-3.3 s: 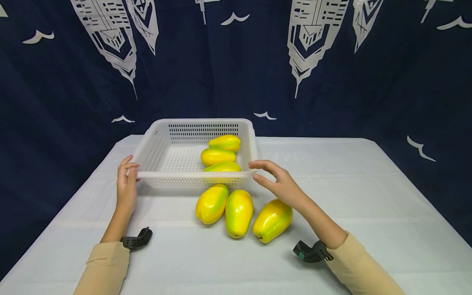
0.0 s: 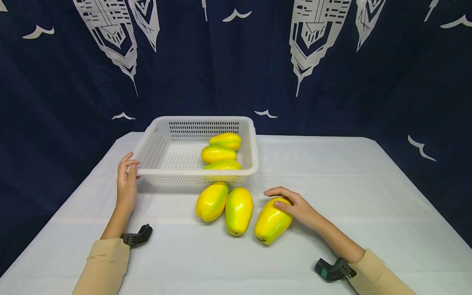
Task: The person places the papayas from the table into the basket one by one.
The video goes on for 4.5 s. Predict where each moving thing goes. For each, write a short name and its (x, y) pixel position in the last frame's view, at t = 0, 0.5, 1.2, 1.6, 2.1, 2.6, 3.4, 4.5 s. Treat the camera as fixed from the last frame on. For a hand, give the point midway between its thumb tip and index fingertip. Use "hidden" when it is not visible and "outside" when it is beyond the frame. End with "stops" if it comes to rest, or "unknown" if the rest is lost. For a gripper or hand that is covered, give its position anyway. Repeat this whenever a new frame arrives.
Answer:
yellow-green papaya: (274, 220) (273, 221) (271, 220) (271, 220) (271, 220) (271, 219) (271, 216) (275, 197)
right hand: (275, 199) (276, 203) (278, 210) (281, 212) (281, 212) (281, 211) (281, 207) (287, 188)

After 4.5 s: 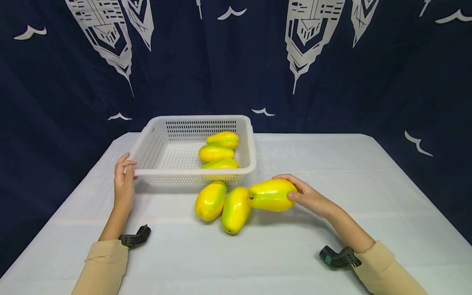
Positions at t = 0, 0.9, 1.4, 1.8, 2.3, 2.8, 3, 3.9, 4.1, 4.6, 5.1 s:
yellow-green papaya: (273, 195) (273, 187) (272, 183) (271, 181) (271, 179) (271, 178) (269, 178) (259, 166) (257, 164) (252, 158) (244, 154)
right hand: (284, 186) (286, 179) (285, 176) (285, 174) (286, 174) (285, 174) (283, 173) (271, 163) (269, 161) (263, 155) (255, 150)

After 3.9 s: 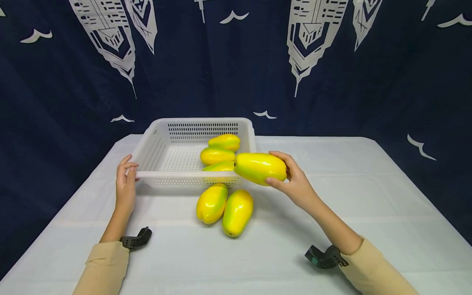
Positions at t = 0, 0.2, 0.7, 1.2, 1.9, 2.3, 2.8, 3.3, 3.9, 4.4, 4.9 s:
yellow-green papaya: (260, 169) (258, 167) (253, 160) (246, 156) (234, 155) (232, 156) (232, 156) (232, 154) (233, 156) (231, 160) (232, 161)
yellow-green papaya: (222, 169) (222, 169) (222, 169) (222, 169) (222, 169) (222, 169) (222, 169) (217, 169) (209, 168) (196, 168) (196, 168)
right hand: (273, 166) (270, 164) (264, 158) (256, 153) (245, 153) (242, 154) (242, 155) (243, 154) (242, 156) (242, 158) (248, 157)

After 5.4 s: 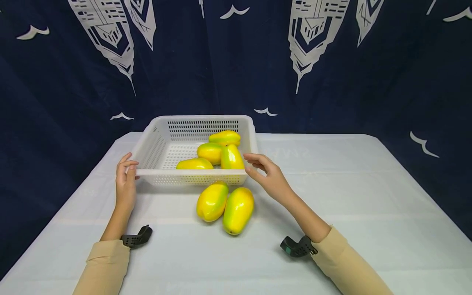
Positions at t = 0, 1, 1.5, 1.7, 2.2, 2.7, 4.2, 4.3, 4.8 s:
yellow-green papaya: (239, 211) (239, 211) (239, 211) (238, 211) (238, 212) (238, 214) (236, 224) (237, 224) (238, 220)
right hand: (250, 162) (245, 185) (243, 189) (244, 191) (244, 195) (244, 200) (245, 214) (246, 213) (249, 209)

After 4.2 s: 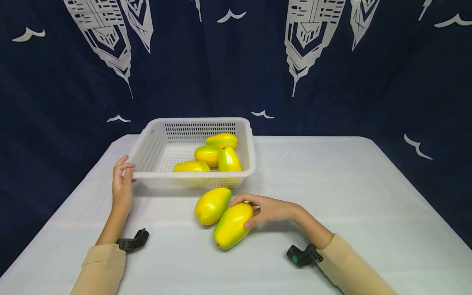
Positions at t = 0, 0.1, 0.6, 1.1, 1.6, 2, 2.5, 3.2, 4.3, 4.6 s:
yellow-green papaya: (234, 226) (234, 226) (235, 222) (236, 217) (239, 202) (242, 184) (250, 161) (246, 161) (230, 157) (229, 157)
right hand: (242, 216) (243, 215) (246, 211) (247, 206) (251, 191) (256, 175) (267, 157) (261, 159) (242, 155) (241, 156)

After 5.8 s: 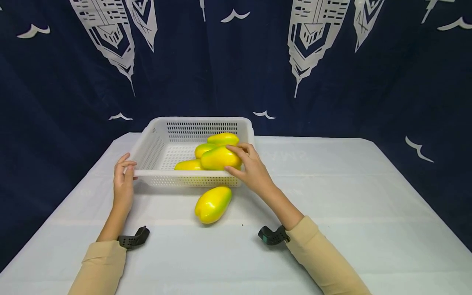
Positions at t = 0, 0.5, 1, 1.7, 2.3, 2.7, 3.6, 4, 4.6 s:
yellow-green papaya: (221, 159) (216, 159) (210, 158) stops
yellow-green papaya: (192, 168) (188, 168) (181, 168) stops
right hand: (231, 158) (229, 160) (227, 165) (227, 169) (229, 174) (230, 180) (224, 192) (220, 195) (219, 198)

